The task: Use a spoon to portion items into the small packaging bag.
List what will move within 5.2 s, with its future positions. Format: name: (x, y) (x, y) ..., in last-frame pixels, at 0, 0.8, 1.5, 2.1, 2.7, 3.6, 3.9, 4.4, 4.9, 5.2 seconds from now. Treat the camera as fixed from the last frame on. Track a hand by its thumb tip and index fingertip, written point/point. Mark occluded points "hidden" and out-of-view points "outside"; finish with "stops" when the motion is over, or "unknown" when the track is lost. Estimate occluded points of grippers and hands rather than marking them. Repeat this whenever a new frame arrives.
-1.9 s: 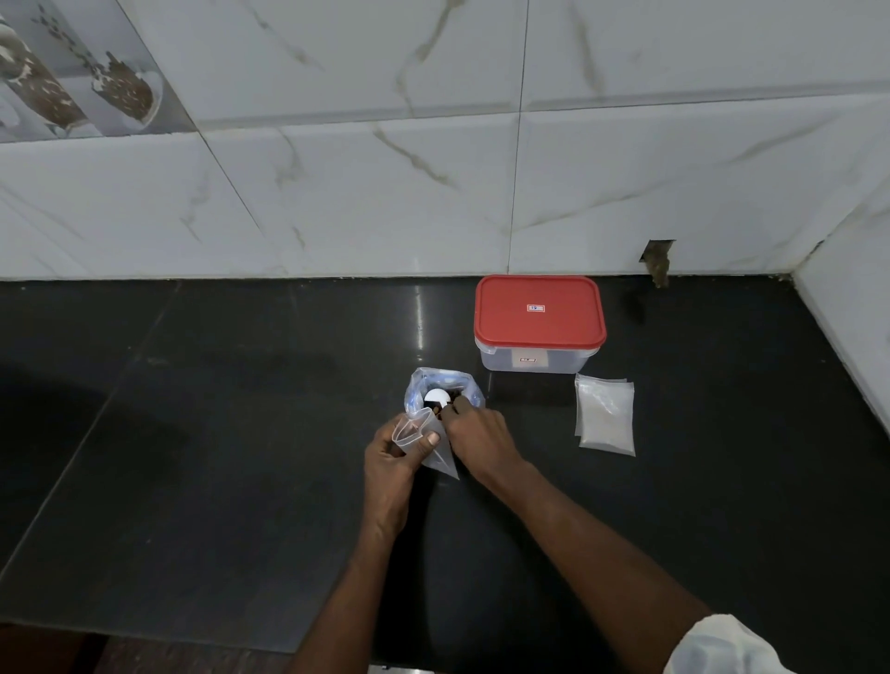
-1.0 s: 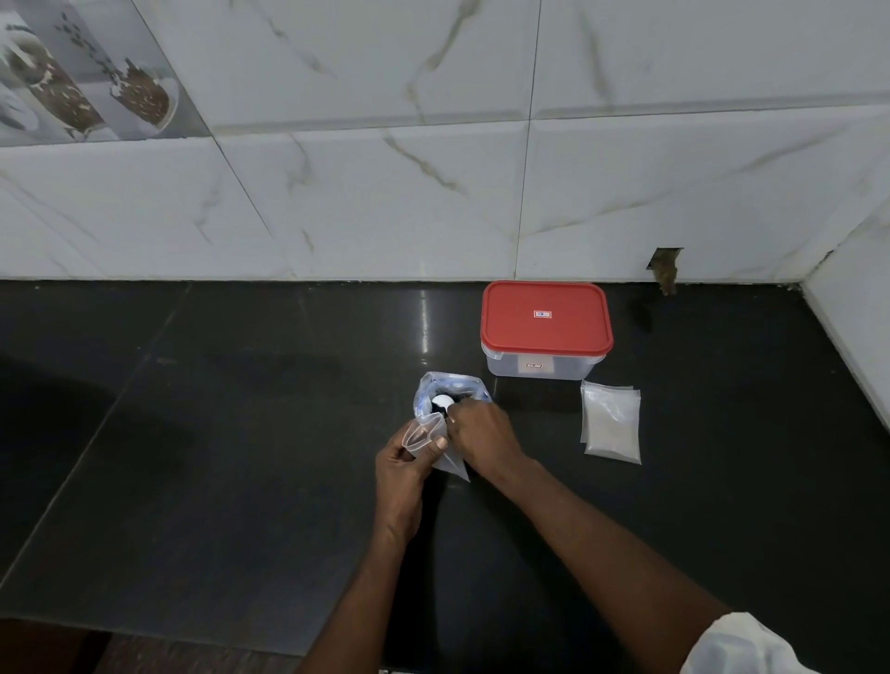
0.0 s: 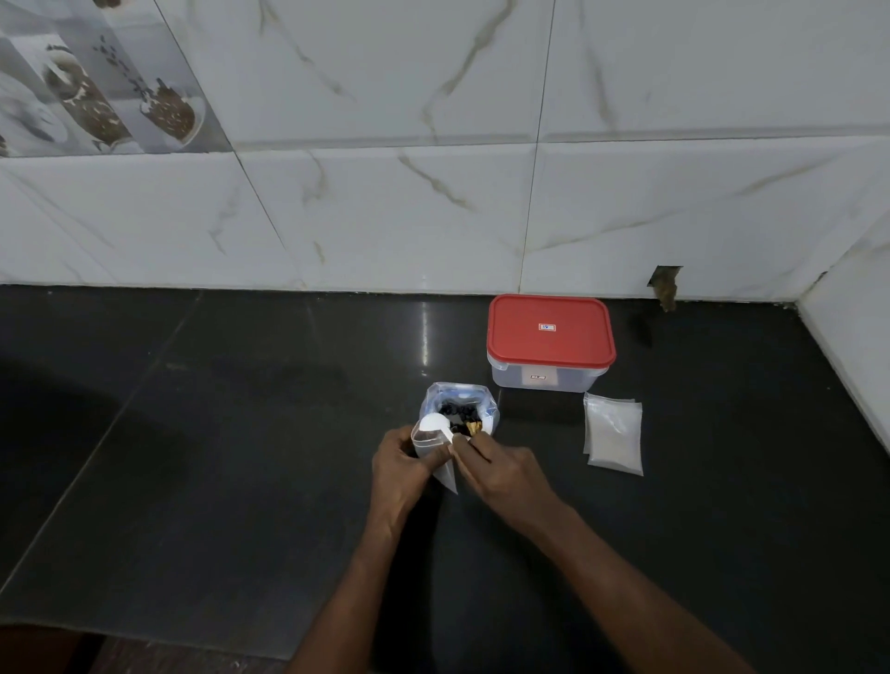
white plastic spoon: (442, 431) (454, 419) (458, 397) (462, 406) (475, 417) (468, 418) stops
small clear zip bag: (438, 459) (439, 457) (439, 446) (441, 446) (445, 427) (535, 427) (537, 432) (559, 455) (572, 464) (573, 470)
left hand: (455, 445)/(434, 434) (448, 455)/(446, 447) (460, 444)/(441, 440) (466, 441)/(442, 435) (465, 423)/(452, 411) (527, 433)/(524, 422) (535, 443)/(531, 434) (544, 447)/(543, 457) (545, 437)/(547, 437) (548, 444)/(553, 452)
right hand: (465, 451)/(458, 439) (465, 429)/(468, 435) (478, 398)/(469, 401) (480, 421)/(476, 416) (465, 407)/(472, 383) (558, 404)/(569, 361) (562, 436)/(558, 435) (561, 438)/(560, 433) (571, 440)/(565, 431) (560, 441)/(559, 437)

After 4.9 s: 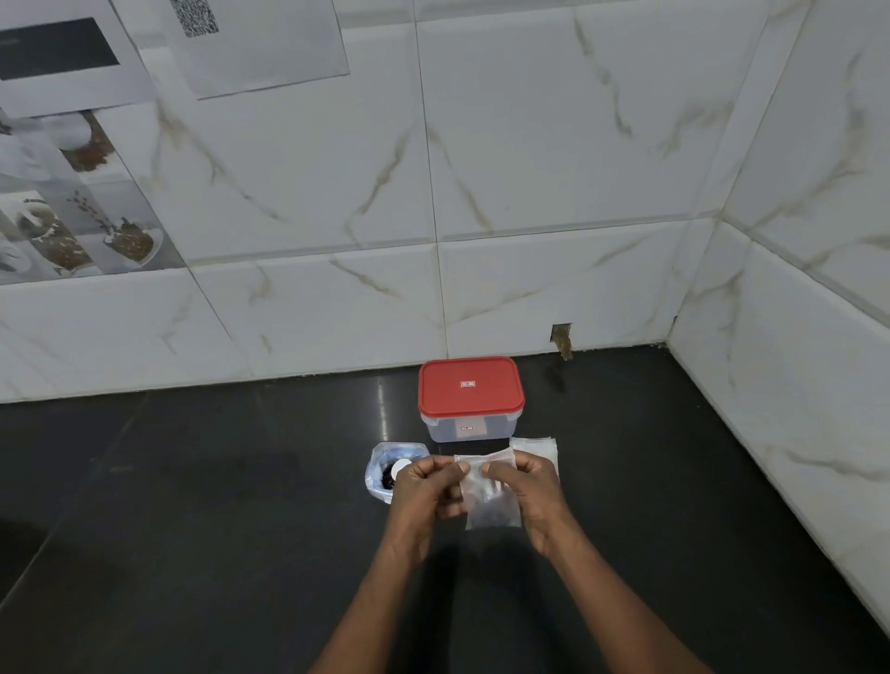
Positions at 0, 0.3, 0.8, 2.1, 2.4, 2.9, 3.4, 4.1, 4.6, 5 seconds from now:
small clear zip bag: (489, 491) (491, 496) (482, 490) (465, 487) (459, 488) (467, 492) (480, 468) (467, 457) stops
left hand: (465, 471)/(468, 472) (469, 478)/(474, 483) (461, 478)/(464, 486) (465, 469)/(466, 475) (458, 463)/(457, 468) (467, 471)/(466, 478) (438, 454)/(445, 463) (378, 470)/(366, 476) (387, 479)/(371, 487) (419, 480)/(426, 488)
right hand: (484, 470)/(481, 463) (477, 472)/(478, 470) (466, 469)/(467, 472) (468, 466)/(466, 467) (468, 467)/(465, 465) (482, 469)/(477, 474) (493, 487)/(490, 492) (465, 496)/(462, 473) (542, 474)/(564, 463) (542, 464)/(546, 460)

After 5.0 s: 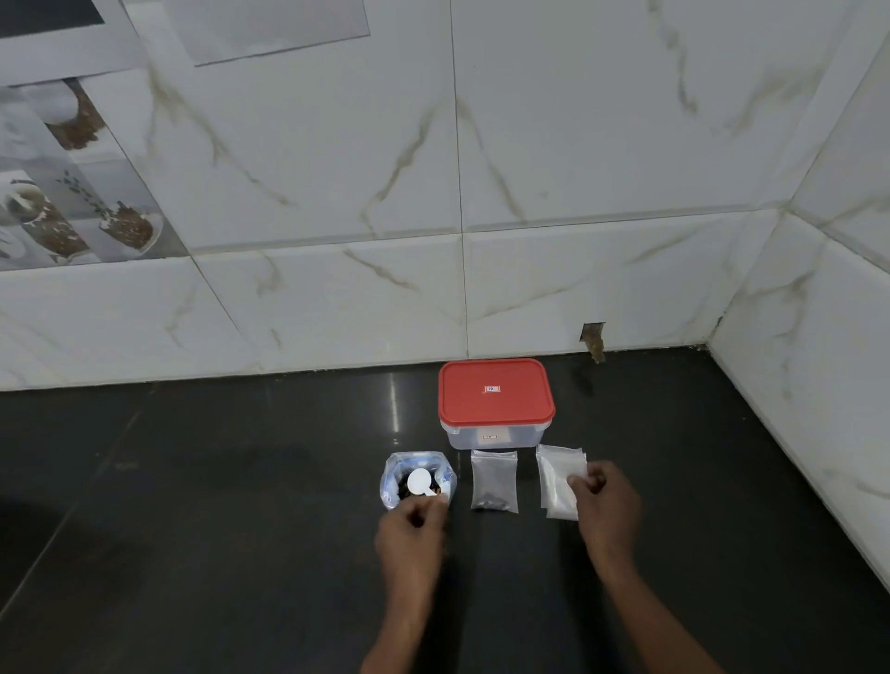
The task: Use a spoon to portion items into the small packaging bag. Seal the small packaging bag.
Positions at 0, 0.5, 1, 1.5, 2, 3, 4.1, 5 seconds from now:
white plastic spoon: (421, 484) (421, 484) (421, 484) hidden hidden (420, 486) (423, 490) (408, 467)
small clear zip bag: (563, 481) (564, 484) (496, 487) (468, 492) (461, 501) (372, 531) (404, 517) (403, 508)
left hand: (441, 501)/(448, 509) (490, 523)/(495, 529) (478, 466)/(472, 467) (453, 485)/(463, 486) (458, 474)/(453, 450) (390, 524)/(376, 497) (411, 505)/(411, 492) (427, 489)/(401, 476)
right hand: (573, 481)/(578, 478) (586, 483)/(590, 476) (501, 493)/(507, 502) (465, 478)/(466, 471) (482, 468)/(470, 463) (429, 483)/(434, 481) (443, 489)/(441, 503) (437, 506)/(428, 498)

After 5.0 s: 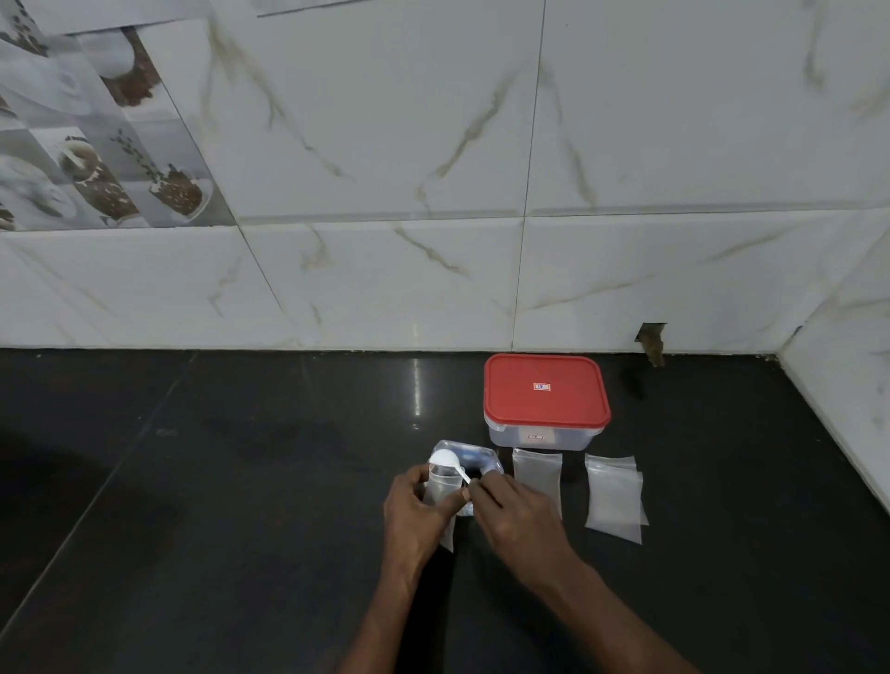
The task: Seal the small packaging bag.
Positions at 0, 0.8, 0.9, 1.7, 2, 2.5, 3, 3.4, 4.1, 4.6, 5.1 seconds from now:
white plastic spoon: (452, 464) (464, 476) (464, 479) (474, 467) (451, 485) (480, 481) (468, 485) (468, 494) (471, 492) (474, 478) (446, 491)
small clear zip bag: (445, 506) (435, 518) (438, 517) (442, 519) (447, 522) (440, 524) stops
left hand: (472, 489)/(443, 472) (445, 505)/(440, 493) (446, 504)/(440, 493) (458, 507)/(443, 492) (467, 510)/(446, 493) (452, 515)/(438, 500) (456, 519)/(442, 508) (458, 523)/(445, 507) (454, 525)/(443, 508) (453, 520)/(441, 497) (459, 518)/(443, 500)
right hand: (482, 509)/(473, 500) (484, 541)/(478, 521) (485, 541)/(480, 522) (496, 473)/(491, 480) (479, 529)/(473, 518) (491, 532)/(492, 518) (470, 556)/(471, 539) (487, 499)/(480, 510) (489, 497)/(481, 508) (495, 485)/(488, 495) (475, 526)/(468, 520)

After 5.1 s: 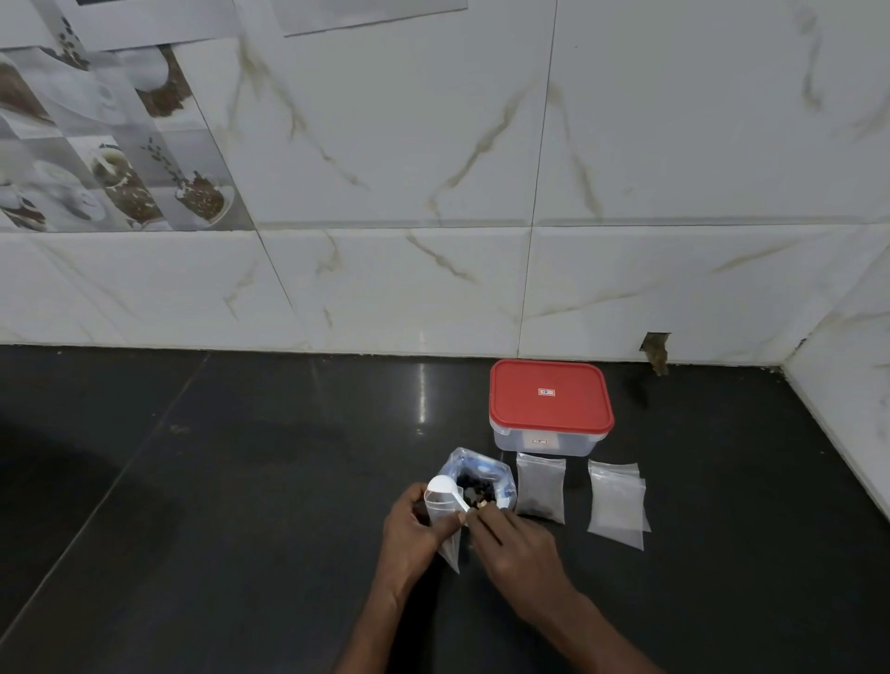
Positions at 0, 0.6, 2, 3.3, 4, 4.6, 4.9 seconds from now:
white plastic spoon: (451, 491) (479, 488) (488, 504) stops
small clear zip bag: (445, 529) (444, 525) (536, 532) (541, 557) (540, 565) (538, 570) (531, 565)
left hand: (463, 518)/(448, 501) (461, 522)/(440, 496) (525, 513)/(520, 511) (529, 534)/(538, 531) (533, 531)/(540, 542) stops
right hand: (478, 525)/(472, 520) (492, 490)/(489, 493) (535, 509)/(535, 501) (552, 528)/(546, 529) (544, 531)/(539, 537) (550, 539)/(545, 541) (545, 539)/(541, 540)

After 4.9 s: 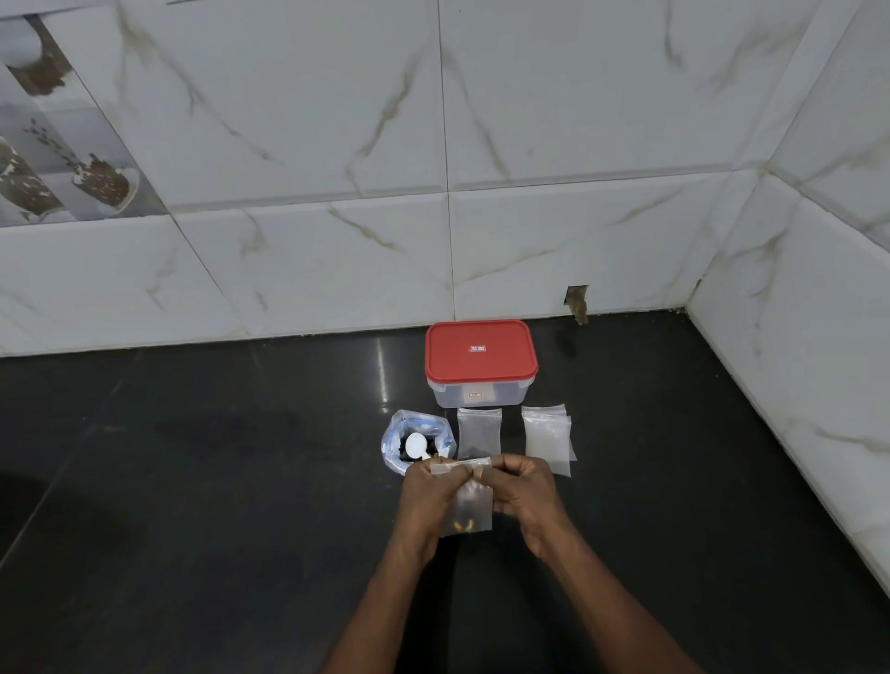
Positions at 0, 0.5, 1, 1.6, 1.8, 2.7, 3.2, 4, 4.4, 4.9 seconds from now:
small clear zip bag: (466, 497) (475, 500) (479, 493) (488, 500) (492, 503) (492, 509) (487, 511) (481, 500) (491, 449) (475, 434)
left hand: (470, 473)/(471, 475) (476, 481)/(480, 481) (479, 470)/(481, 471) (478, 478)/(478, 478) (472, 481)/(472, 484) (476, 488)/(476, 491) (476, 489)/(479, 489) (478, 488)/(482, 484) (448, 445)/(446, 436) (397, 431)/(380, 436)
right hand: (476, 472)/(473, 474) (484, 470)/(480, 475) (490, 464)/(482, 466) (481, 473)/(478, 469) (489, 478)/(483, 472) (484, 485)/(478, 484) (489, 484)/(482, 484) (498, 476)/(498, 483) (505, 474)/(498, 475) (488, 433)/(496, 431)

